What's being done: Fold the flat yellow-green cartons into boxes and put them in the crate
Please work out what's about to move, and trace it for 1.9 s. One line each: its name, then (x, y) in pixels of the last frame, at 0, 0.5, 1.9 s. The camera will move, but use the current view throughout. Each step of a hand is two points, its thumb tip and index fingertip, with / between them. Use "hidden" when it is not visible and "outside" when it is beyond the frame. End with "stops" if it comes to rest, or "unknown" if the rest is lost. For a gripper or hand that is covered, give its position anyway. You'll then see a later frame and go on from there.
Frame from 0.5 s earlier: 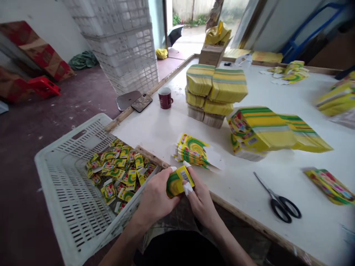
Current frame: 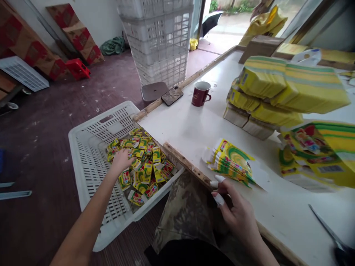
left hand: (136, 158)/(130, 152) (143, 150)/(141, 146) (223, 200)/(226, 195)
right hand: (218, 194)/(217, 180) (208, 190)/(211, 181) (208, 216)/(219, 182)

